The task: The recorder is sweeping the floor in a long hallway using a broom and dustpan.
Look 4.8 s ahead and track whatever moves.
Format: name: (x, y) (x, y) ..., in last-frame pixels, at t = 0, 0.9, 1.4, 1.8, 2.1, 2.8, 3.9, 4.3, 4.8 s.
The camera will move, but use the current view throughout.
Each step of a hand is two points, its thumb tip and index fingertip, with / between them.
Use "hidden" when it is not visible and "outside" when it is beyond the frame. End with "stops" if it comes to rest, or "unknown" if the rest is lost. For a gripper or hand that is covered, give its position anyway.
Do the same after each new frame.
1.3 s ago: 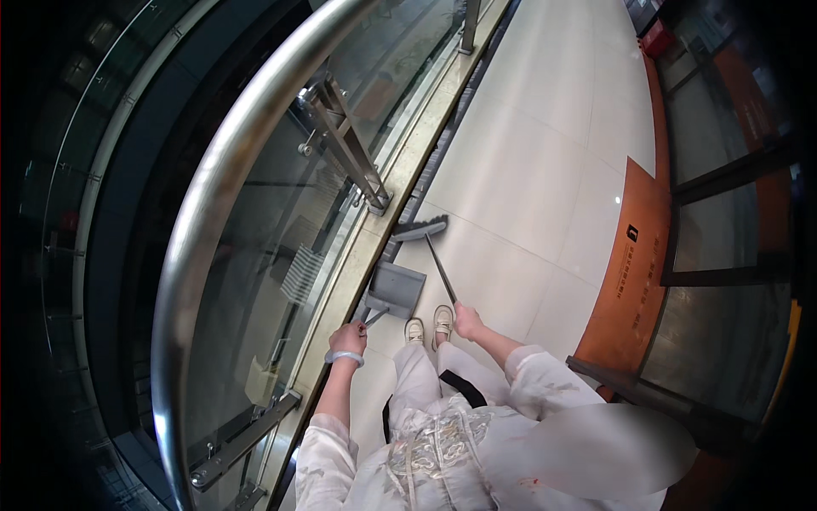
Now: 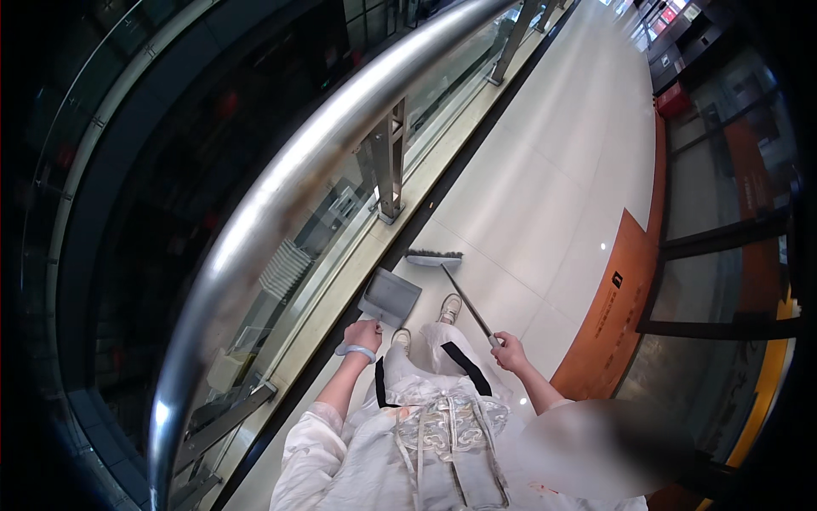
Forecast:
gray long-handled broom: (442, 264) (460, 228) (486, 199) (476, 226) (537, 243) (617, 262) (604, 252) (637, 261) (640, 268)
gray long-handled dustpan: (389, 298) (446, 238) (450, 232) (450, 237) (478, 240) (577, 265) (608, 234) (617, 225) (633, 247)
left hand: (377, 328)/(376, 328) (425, 262)/(421, 264) (429, 263)/(425, 265) (431, 264)/(425, 264) (452, 266)/(446, 264) (553, 273)/(548, 269) (596, 234)/(591, 233) (607, 215)/(602, 213) (623, 232)/(619, 230)
right hand: (494, 351)/(494, 336) (526, 290)/(522, 282) (506, 269)/(508, 259) (525, 317)/(523, 307) (536, 339)/(537, 331) (591, 308)/(592, 306) (591, 294)/(592, 294) (614, 288)/(614, 291) (619, 281)/(618, 284)

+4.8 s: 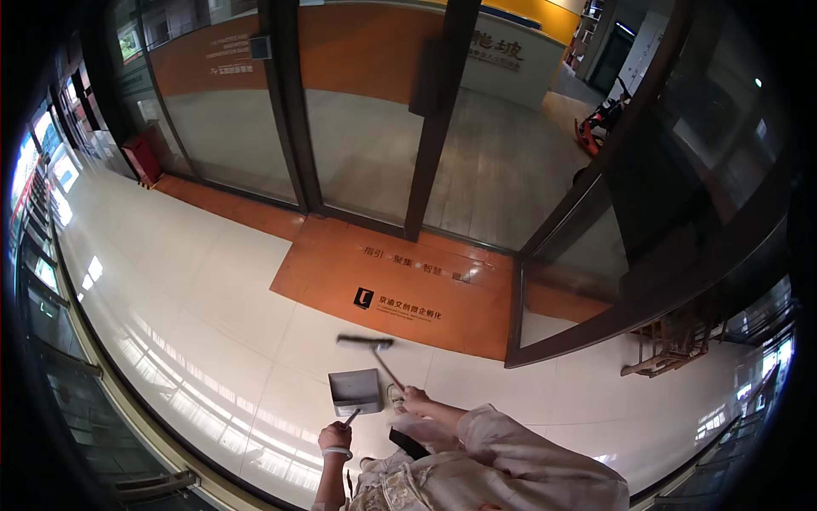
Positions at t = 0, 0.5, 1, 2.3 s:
gray long-handled broom: (373, 349) (353, 320) (328, 316) (240, 260)
gray long-handled dustpan: (356, 392) (353, 361) (325, 348) (256, 323)
left hand: (346, 426)/(343, 428) (328, 407)/(325, 410) (312, 374)/(308, 377) (244, 365)/(244, 368)
right hand: (407, 402)/(408, 395) (400, 366)/(399, 361) (357, 357)/(358, 352) (273, 302)/(275, 298)

